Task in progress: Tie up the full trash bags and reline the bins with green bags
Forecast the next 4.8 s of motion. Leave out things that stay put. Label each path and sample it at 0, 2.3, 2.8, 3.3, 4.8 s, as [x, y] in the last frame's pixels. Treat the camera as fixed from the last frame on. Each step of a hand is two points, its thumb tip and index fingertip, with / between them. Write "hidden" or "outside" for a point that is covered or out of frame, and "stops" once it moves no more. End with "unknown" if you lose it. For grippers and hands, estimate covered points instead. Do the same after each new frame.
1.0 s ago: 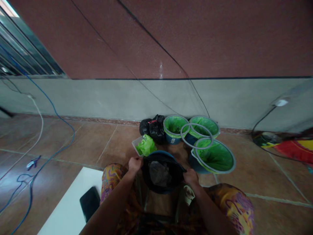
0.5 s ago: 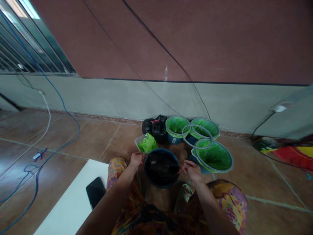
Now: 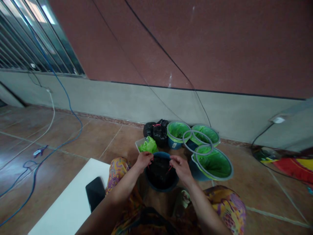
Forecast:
left hand: [154, 156]/[154, 159] [163, 162]/[162, 168] [166, 175]/[166, 177] [165, 167]/[164, 174] [163, 168]/[164, 170]
right hand: [171, 161]/[169, 158] [168, 175]/[168, 180] [165, 155]/[165, 160] [171, 163]/[169, 165] [164, 171]/[162, 170]

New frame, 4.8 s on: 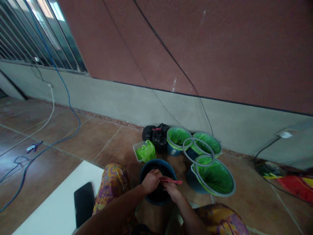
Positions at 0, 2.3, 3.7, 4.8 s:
right hand: [161, 182]/[159, 181] [173, 175]/[173, 175] [166, 183]/[163, 183] [158, 180]/[158, 180]

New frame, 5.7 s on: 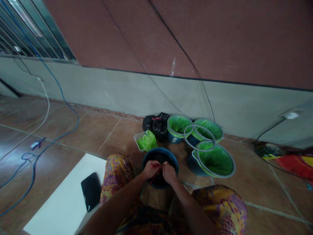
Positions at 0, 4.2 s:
black trash bag with red drawstring: [159, 173] [149, 110]

